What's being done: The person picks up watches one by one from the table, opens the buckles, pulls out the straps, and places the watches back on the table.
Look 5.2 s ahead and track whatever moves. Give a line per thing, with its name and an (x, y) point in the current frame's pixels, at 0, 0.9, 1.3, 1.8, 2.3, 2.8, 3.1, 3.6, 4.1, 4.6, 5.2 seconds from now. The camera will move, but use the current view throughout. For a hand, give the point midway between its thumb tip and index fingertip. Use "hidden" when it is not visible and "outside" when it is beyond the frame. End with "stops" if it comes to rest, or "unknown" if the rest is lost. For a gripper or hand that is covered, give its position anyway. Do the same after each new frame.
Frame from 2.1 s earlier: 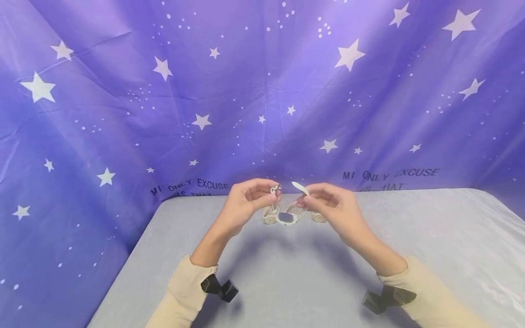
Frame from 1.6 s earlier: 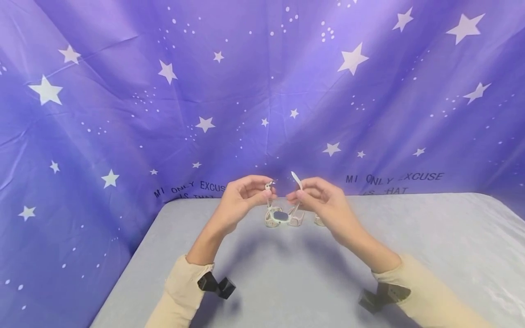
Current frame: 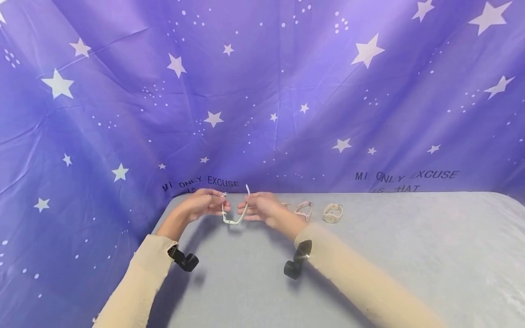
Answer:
pale mint green wristwatch: (232, 222) (231, 226) (232, 226) (232, 225) (232, 225) (233, 224) (232, 224) (224, 211) stops
left hand: (228, 201) (228, 210) (228, 208) (227, 209) (226, 208) (225, 207) (224, 207) (223, 187) (260, 189) (274, 207) (279, 213)
right hand: (246, 202) (246, 210) (246, 211) (245, 211) (245, 210) (246, 209) (246, 210) (253, 198) (283, 190) (289, 208) (290, 210)

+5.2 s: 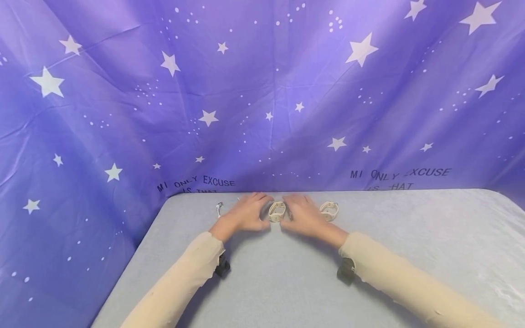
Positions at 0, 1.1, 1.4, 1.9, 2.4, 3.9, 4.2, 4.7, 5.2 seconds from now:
cream wristwatch: (276, 214) (276, 214) (276, 213) (276, 214) (274, 206) (296, 192) (297, 189) stops
left hand: (275, 212) (276, 211) (275, 212) (275, 213) (273, 205) (292, 190) stops
right hand: (286, 209) (286, 213) (286, 213) (285, 212) (282, 203) (306, 185) stops

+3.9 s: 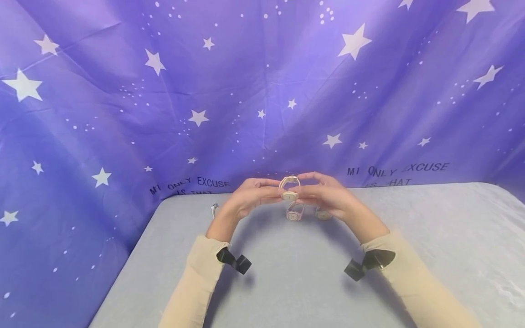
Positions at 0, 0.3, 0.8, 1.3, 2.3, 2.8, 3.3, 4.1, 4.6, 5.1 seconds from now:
left hand: (287, 190) (288, 190) (286, 191) (287, 190) (291, 198) stops

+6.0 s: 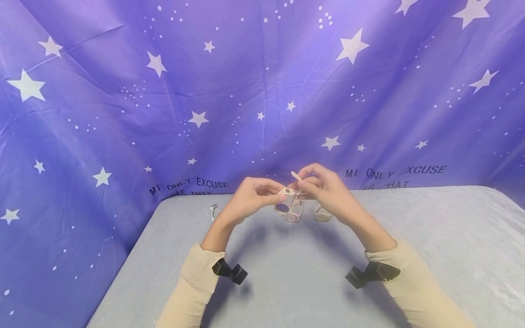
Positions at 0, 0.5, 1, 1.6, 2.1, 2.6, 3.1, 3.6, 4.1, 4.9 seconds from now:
left hand: (290, 196) (290, 198) (294, 197) (295, 198) (289, 196) (290, 189) (294, 185) (298, 189) (297, 189) (290, 186)

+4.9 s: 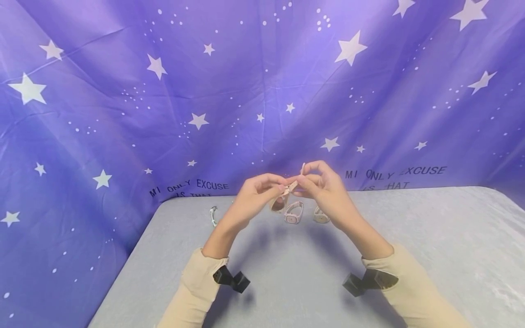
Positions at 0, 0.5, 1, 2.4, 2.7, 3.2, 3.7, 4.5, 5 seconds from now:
right hand: (304, 178) (303, 178) (297, 178) (289, 192) stops

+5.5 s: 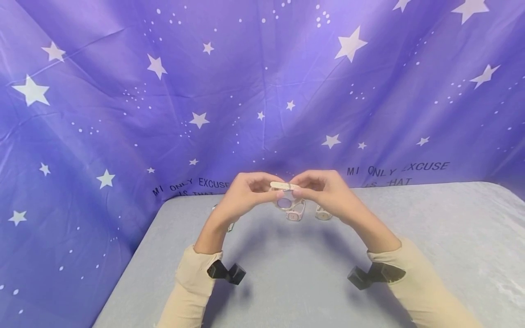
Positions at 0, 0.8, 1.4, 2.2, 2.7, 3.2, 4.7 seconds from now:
cream wristwatch: (285, 200) (286, 202) (283, 203) (282, 204) (280, 199) (280, 200) (271, 202)
left hand: (288, 192) (292, 191) (292, 192) (289, 193) (279, 185) (278, 182) (265, 173)
right hand: (295, 191) (296, 189) (293, 190) (295, 192) (300, 186) (301, 181) (296, 164)

